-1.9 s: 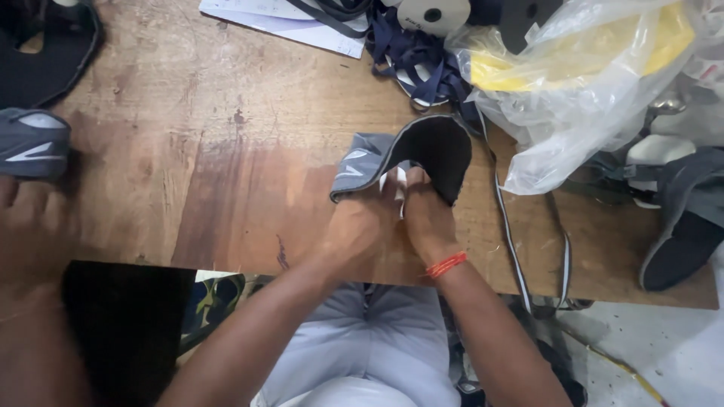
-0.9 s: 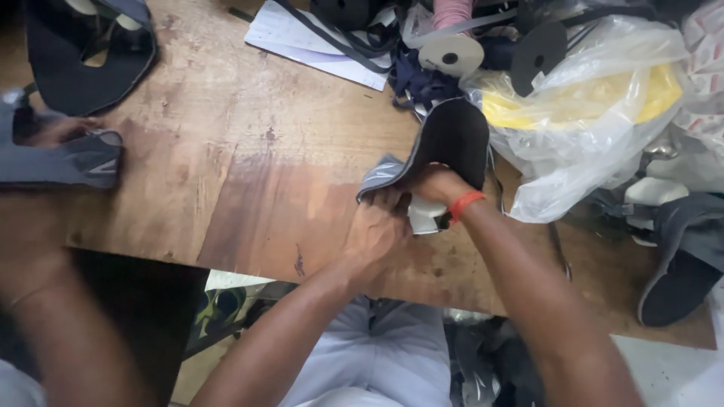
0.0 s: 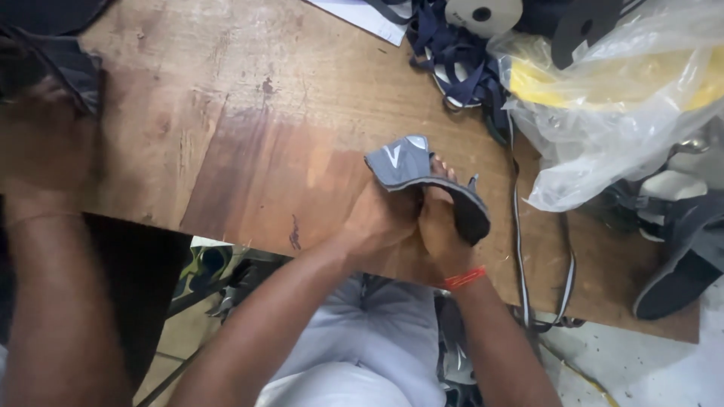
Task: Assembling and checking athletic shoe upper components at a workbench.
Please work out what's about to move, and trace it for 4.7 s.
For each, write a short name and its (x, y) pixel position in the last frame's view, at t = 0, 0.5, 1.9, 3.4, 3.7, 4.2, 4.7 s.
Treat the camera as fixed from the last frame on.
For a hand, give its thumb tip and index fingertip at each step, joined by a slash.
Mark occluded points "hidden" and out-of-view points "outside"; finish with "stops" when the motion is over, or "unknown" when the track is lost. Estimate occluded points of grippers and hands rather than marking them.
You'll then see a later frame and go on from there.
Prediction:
grey shoe upper with white logo and black lining: (424, 183) (452, 164) (420, 144) (422, 176) (424, 171) (462, 188) (397, 168)
left hand: (421, 200)/(428, 177) (418, 210)/(422, 196) (404, 196)/(412, 180) (398, 229)/(399, 218) (397, 224)/(404, 204) (427, 215)/(429, 190) (401, 184)/(412, 156)
right hand: (427, 192)/(420, 175) (424, 184)/(422, 177) (423, 203)/(422, 178) (419, 213)/(416, 190) (417, 213)/(414, 205) (440, 192)/(429, 169) (414, 202)/(419, 182)

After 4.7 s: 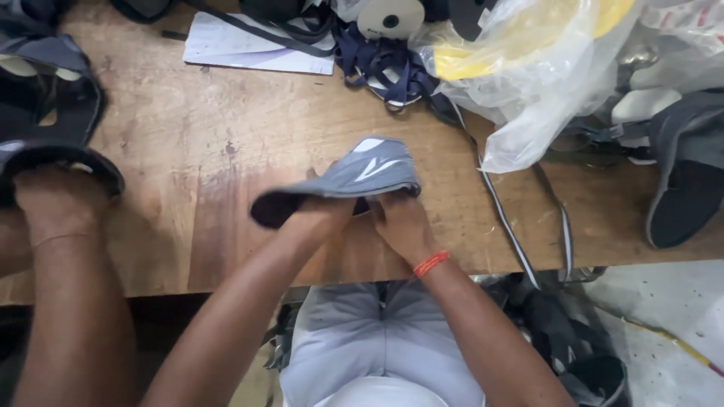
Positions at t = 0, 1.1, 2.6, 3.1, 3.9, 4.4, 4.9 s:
grey shoe upper with white logo and black lining: (348, 181) (342, 196) (350, 198) (345, 199) (344, 179) (350, 187) (360, 186)
left hand: (357, 194)/(360, 167) (351, 191)/(350, 168) (330, 215)/(328, 188) (345, 210)/(346, 182) (351, 190)/(353, 179) (356, 210)/(361, 189) (362, 220)/(365, 201)
right hand: (374, 207)/(373, 188) (376, 194)/(369, 180) (381, 219)/(375, 200) (373, 232)/(371, 218) (358, 240)/(356, 197) (373, 205)/(362, 187) (358, 190)/(357, 180)

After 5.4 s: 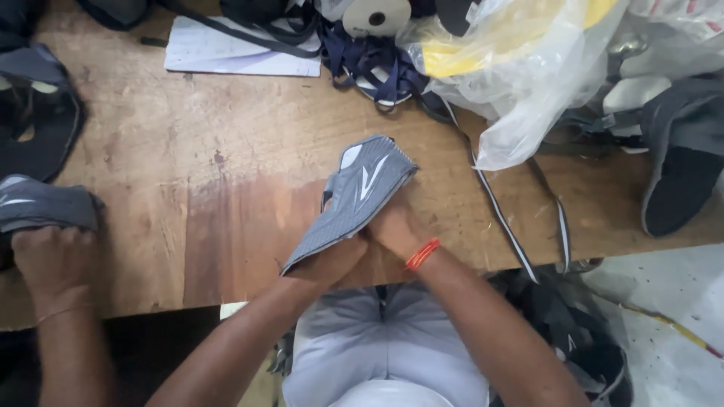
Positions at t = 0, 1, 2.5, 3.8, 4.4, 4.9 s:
grey shoe upper with white logo and black lining: (353, 198) (340, 195) (380, 190) (387, 178) (390, 183) (384, 188)
left hand: (352, 228)/(359, 205) (358, 232)/(359, 214) (344, 209)/(343, 182) (356, 204)/(357, 189) (359, 233)/(358, 208) (369, 244)/(356, 230)
right hand: (357, 197)/(355, 186) (371, 229)/(356, 203) (372, 205)/(360, 185) (376, 187)/(375, 163) (383, 200)/(382, 188) (387, 214)/(368, 192)

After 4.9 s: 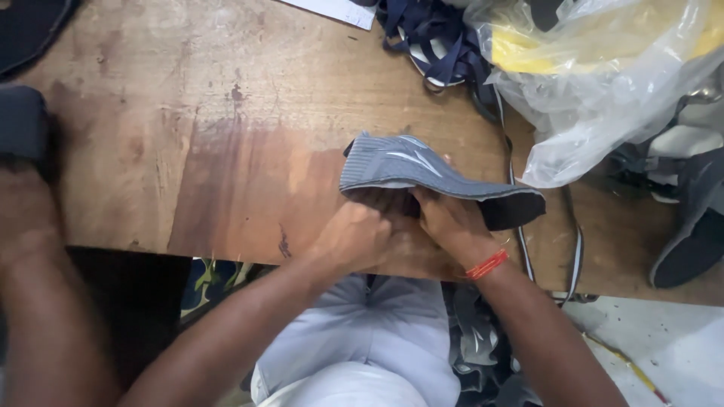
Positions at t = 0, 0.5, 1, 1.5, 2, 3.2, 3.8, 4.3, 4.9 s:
grey shoe upper with white logo and black lining: (430, 175) (421, 186) (441, 183) (447, 185) (424, 189) (395, 203) (541, 280) hidden hidden
left hand: (399, 232)/(387, 213) (403, 245)/(408, 192) (415, 271)/(412, 214) (419, 279)/(416, 214) (428, 277)/(402, 234) (338, 209)/(336, 222) (359, 187)/(341, 163) (409, 160)/(409, 153) (414, 159)/(407, 159)
right hand: (422, 203)/(410, 174) (412, 242)/(403, 235) (415, 193)/(417, 173) (423, 204)/(420, 186) (399, 208)/(397, 189) (376, 245)/(384, 205) (343, 274)/(352, 229) (429, 235)/(447, 202) (573, 5)/outside

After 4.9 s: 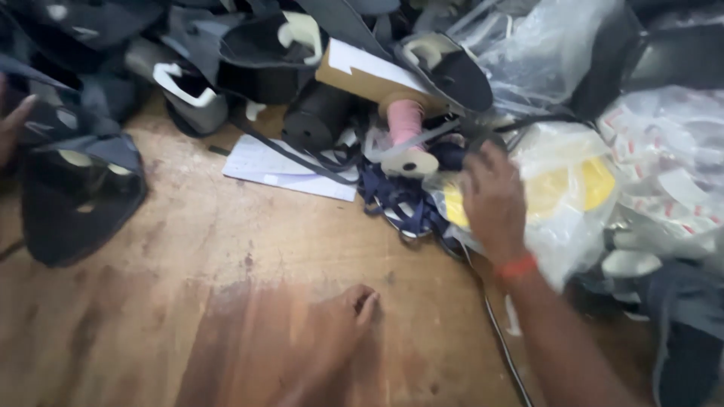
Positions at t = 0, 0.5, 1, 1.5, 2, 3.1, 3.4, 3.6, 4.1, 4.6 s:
grey shoe upper with white logo and black lining: (443, 70) (432, 63) (421, 195) outside outside (356, 314) (354, 260) (378, 271) (379, 284) (372, 278)
left hand: (372, 297)/(368, 296) (366, 294)/(364, 298) (369, 319)/(358, 294) outside/(372, 388) (369, 370)/(358, 305) (355, 320)/(362, 304) (348, 308)/(354, 292) (360, 310)/(362, 299) (355, 331)/(361, 320) (377, 323)/(375, 296)
right hand: (459, 181)/(469, 161) (472, 95)/(474, 98) (479, 275)/(476, 288) (432, 388)/(448, 338) (421, 400)/(415, 354) (317, 368)/(317, 341) (372, 302)/(369, 291) (381, 315)/(385, 292) (392, 312)/(389, 305) (383, 295)/(391, 298)

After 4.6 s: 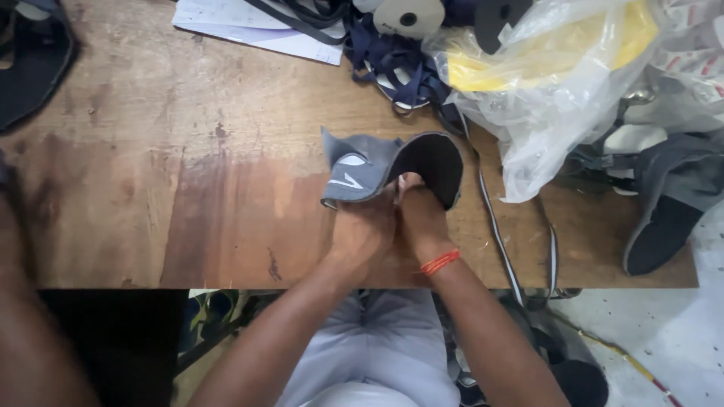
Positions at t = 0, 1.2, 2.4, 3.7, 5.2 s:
grey shoe upper with white logo and black lining: (390, 167) (395, 177) (409, 194) (390, 177) (399, 182)
left hand: (392, 213)/(391, 187) (395, 207)/(393, 188) (402, 225)/(405, 223) (389, 194)/(385, 185) (373, 248)/(372, 241)
right hand: (399, 187)/(406, 191) (402, 199)/(396, 192) (393, 239)/(387, 216) (397, 217)/(393, 198) (404, 202)/(399, 192)

